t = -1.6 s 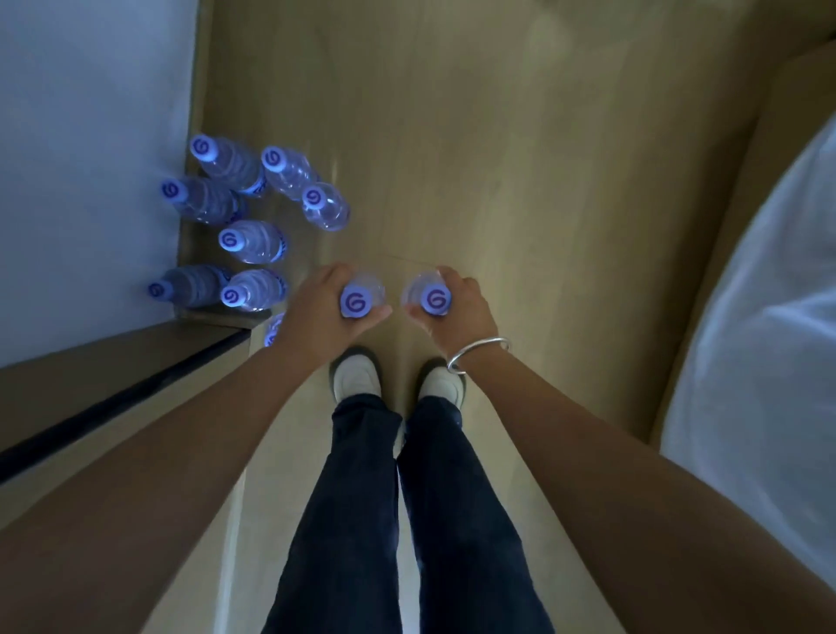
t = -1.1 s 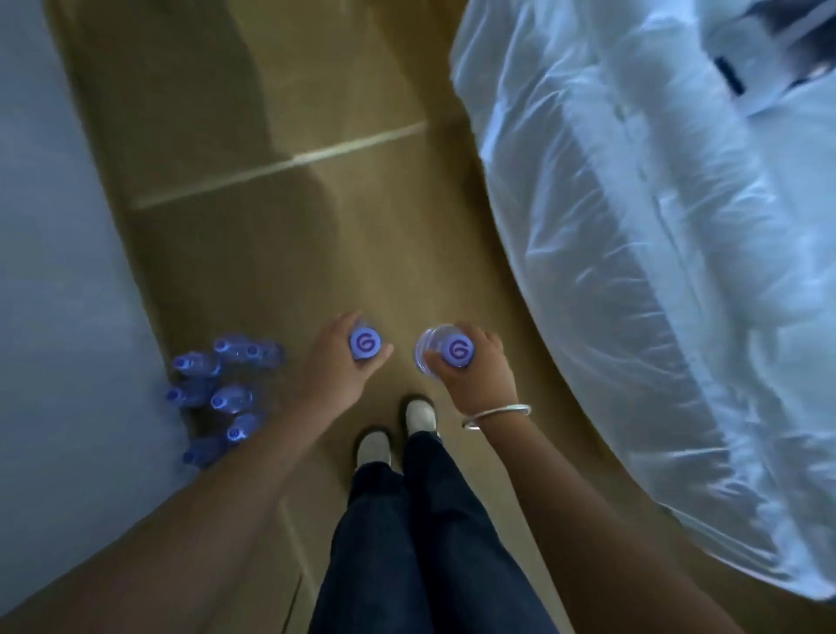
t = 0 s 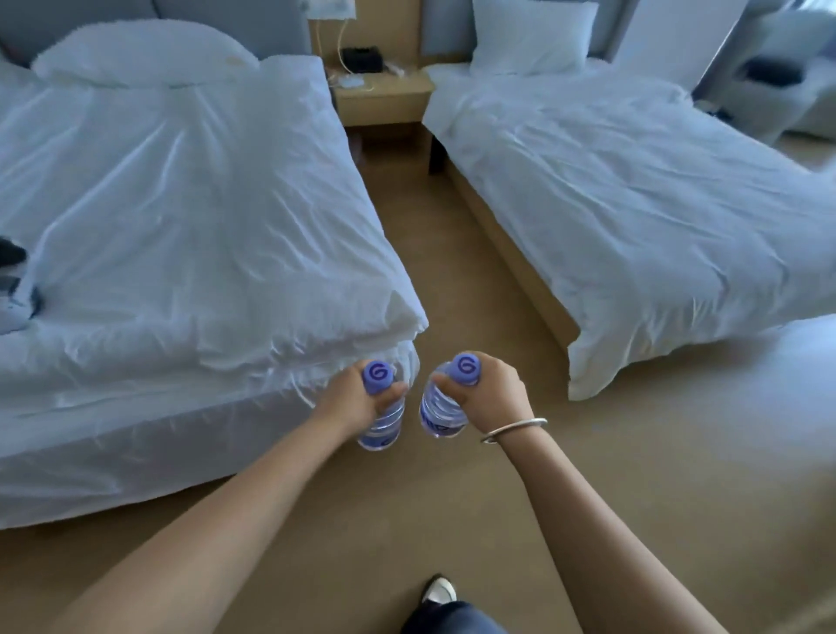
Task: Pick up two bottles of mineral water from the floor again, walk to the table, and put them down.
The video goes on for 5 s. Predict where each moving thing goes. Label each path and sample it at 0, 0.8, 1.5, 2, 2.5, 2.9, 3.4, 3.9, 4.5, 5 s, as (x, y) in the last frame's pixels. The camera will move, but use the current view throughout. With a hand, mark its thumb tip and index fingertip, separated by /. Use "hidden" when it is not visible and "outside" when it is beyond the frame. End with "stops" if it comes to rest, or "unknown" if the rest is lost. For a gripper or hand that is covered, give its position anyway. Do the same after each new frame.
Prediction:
clear water bottle with blue cap: (380, 409) (613, 316) (751, 280) outside outside outside outside outside outside outside
clear water bottle with blue cap: (448, 399) (677, 341) (817, 329) outside outside outside outside outside outside outside
left hand: (407, 385)/(391, 388) (654, 302)/(627, 303) (800, 280)/(775, 273) outside outside outside outside outside outside outside
right hand: (433, 374)/(455, 383) (676, 308)/(682, 324) (828, 299)/(832, 326) outside outside outside outside outside outside outside

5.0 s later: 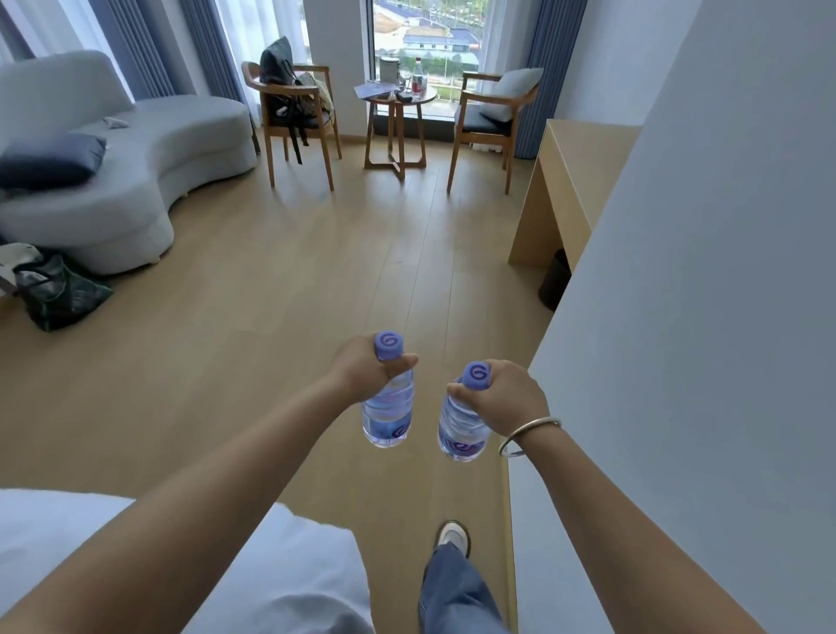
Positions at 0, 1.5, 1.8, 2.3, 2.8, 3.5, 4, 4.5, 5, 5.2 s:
clear water bottle with blue cap: (388, 393) (460, 158) (493, 151) (564, 123) (589, 118) (620, 106) (622, 110) (620, 116) stops
clear water bottle with blue cap: (466, 414) (493, 179) (520, 167) (588, 146) (609, 137) (633, 128) (636, 131) stops
left hand: (414, 354)/(393, 365) (476, 150)/(467, 157) (510, 146)/(498, 152) (580, 114)/(569, 121) (605, 113)/(594, 119) (638, 110)/(628, 102) (639, 114)/(632, 110) (634, 117)/(634, 115) (621, 132)/(613, 130) (616, 146)/(615, 150)
right hand: (448, 378)/(471, 393) (490, 156)/(501, 160) (518, 144)/(529, 150) (588, 121)/(596, 132) (613, 114)/(619, 126) (639, 109)/(642, 116) (642, 112)/(646, 118) (642, 112)/(650, 127) (641, 131)/(646, 143) (638, 137)/(639, 148)

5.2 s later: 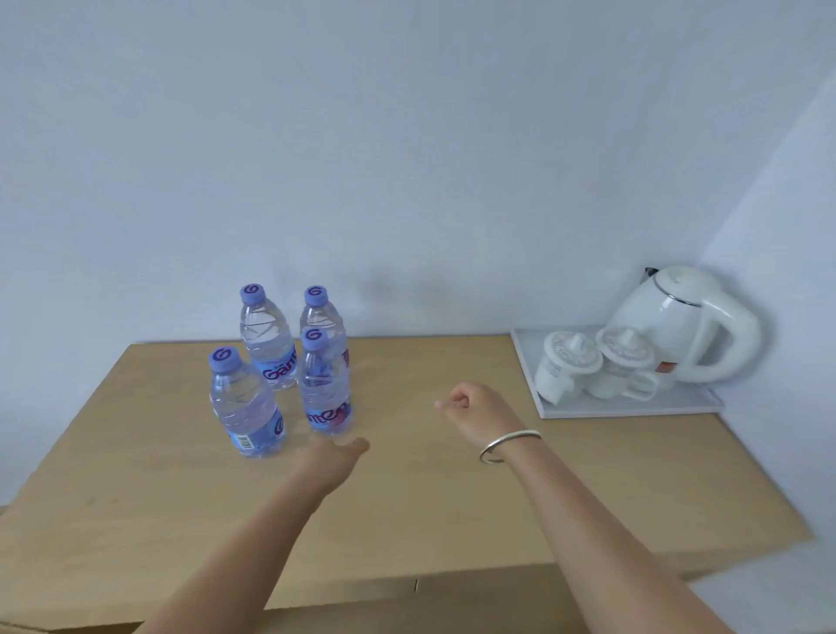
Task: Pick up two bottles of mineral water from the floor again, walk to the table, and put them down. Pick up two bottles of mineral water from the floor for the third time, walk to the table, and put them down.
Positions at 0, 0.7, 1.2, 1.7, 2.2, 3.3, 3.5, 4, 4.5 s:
left hand: (366, 438)/(320, 432) outside outside outside outside outside outside outside outside
right hand: (438, 400)/(447, 404) outside outside outside outside outside outside outside outside

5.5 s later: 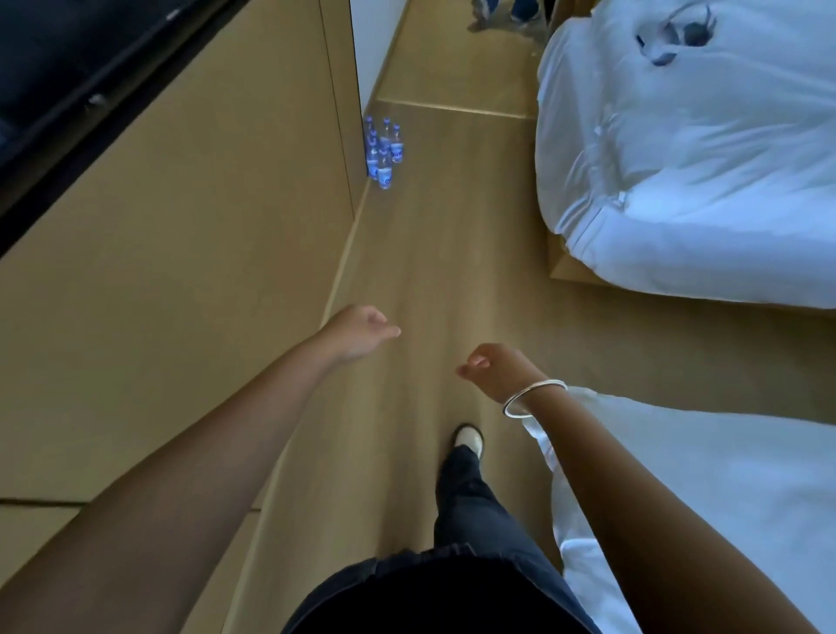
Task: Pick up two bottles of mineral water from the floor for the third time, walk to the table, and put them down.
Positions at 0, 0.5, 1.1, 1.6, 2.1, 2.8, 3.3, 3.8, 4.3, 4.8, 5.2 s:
clear water bottle with blue cap: (396, 145) (396, 145) (396, 145) (396, 145) (396, 145) (396, 145) (396, 145) (396, 145) (396, 142) (390, 142) (392, 114)
clear water bottle with blue cap: (385, 136) (385, 136) (385, 136) (385, 136) (385, 136) (385, 136) (385, 136) (385, 136) (385, 135) (390, 129) (399, 95)
left hand: (398, 328)/(389, 331) (427, 160)/(419, 166) (396, 84)/(391, 92) (410, 64)/(404, 70) (437, 25)/(432, 23) (408, 39)/(404, 50) (409, 81)/(401, 90) (406, 133)/(392, 138) (403, 134)/(391, 141) (394, 134)/(385, 140) (395, 104)/(383, 112)
right hand: (458, 365)/(467, 363) (471, 177)/(477, 184) (429, 99)/(435, 102) (435, 72)/(441, 82) (455, 28)/(459, 36) (428, 16)/(430, 22) (421, 61)/(423, 69) (403, 115)/(403, 118) (384, 135)/(384, 134) (387, 130)/(386, 128) (399, 96)/(393, 95)

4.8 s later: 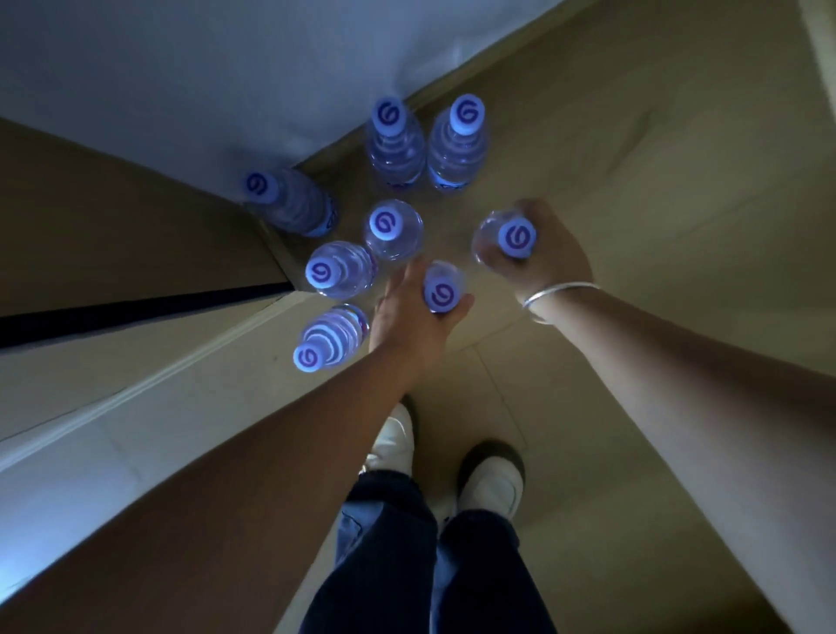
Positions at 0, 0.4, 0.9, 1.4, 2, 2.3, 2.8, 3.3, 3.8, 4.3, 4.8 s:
clear water bottle with blue cap: (443, 286) (387, 398) hidden hidden hidden hidden hidden hidden hidden hidden hidden
clear water bottle with blue cap: (504, 239) (533, 381) hidden hidden hidden hidden hidden hidden hidden hidden hidden
left hand: (471, 295)/(439, 263) (431, 411)/(358, 339) unknown
right hand: (474, 246)/(505, 211) (489, 429)/(507, 335) unknown

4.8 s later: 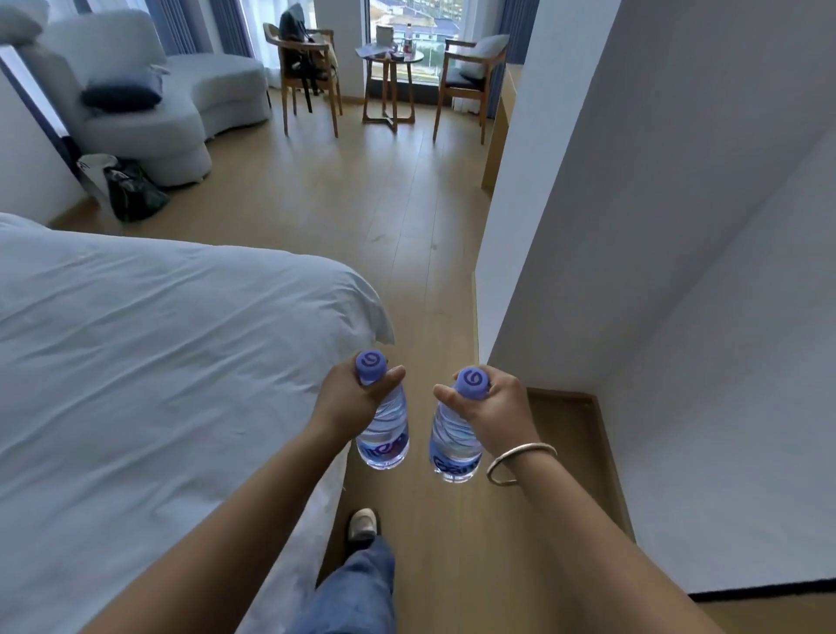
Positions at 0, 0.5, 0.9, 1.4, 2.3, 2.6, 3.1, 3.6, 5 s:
clear water bottle with blue cap: (380, 414) (394, 238) (414, 194) (432, 151) (428, 97) (443, 87) (492, 57) (528, 55) (557, 62)
clear water bottle with blue cap: (458, 427) (445, 239) (457, 192) (473, 148) (458, 95) (468, 85) (517, 60) (545, 60) (554, 67)
left hand: (402, 367)/(388, 378) (411, 210)/(401, 217) (428, 172)/(418, 180) (439, 135)/(432, 141) (439, 87)/(433, 90) (453, 80)/(447, 80) (504, 46)/(496, 52) (542, 47)/(537, 49) (555, 70)/(556, 58)
right hand: (433, 385)/(456, 393) (433, 215)/(448, 224) (447, 169)/(460, 183) (465, 130)/(475, 140) (454, 82)/(463, 91) (465, 75)/(472, 81) (520, 49)/(524, 55) (548, 50)/(553, 56) (554, 60)/(565, 66)

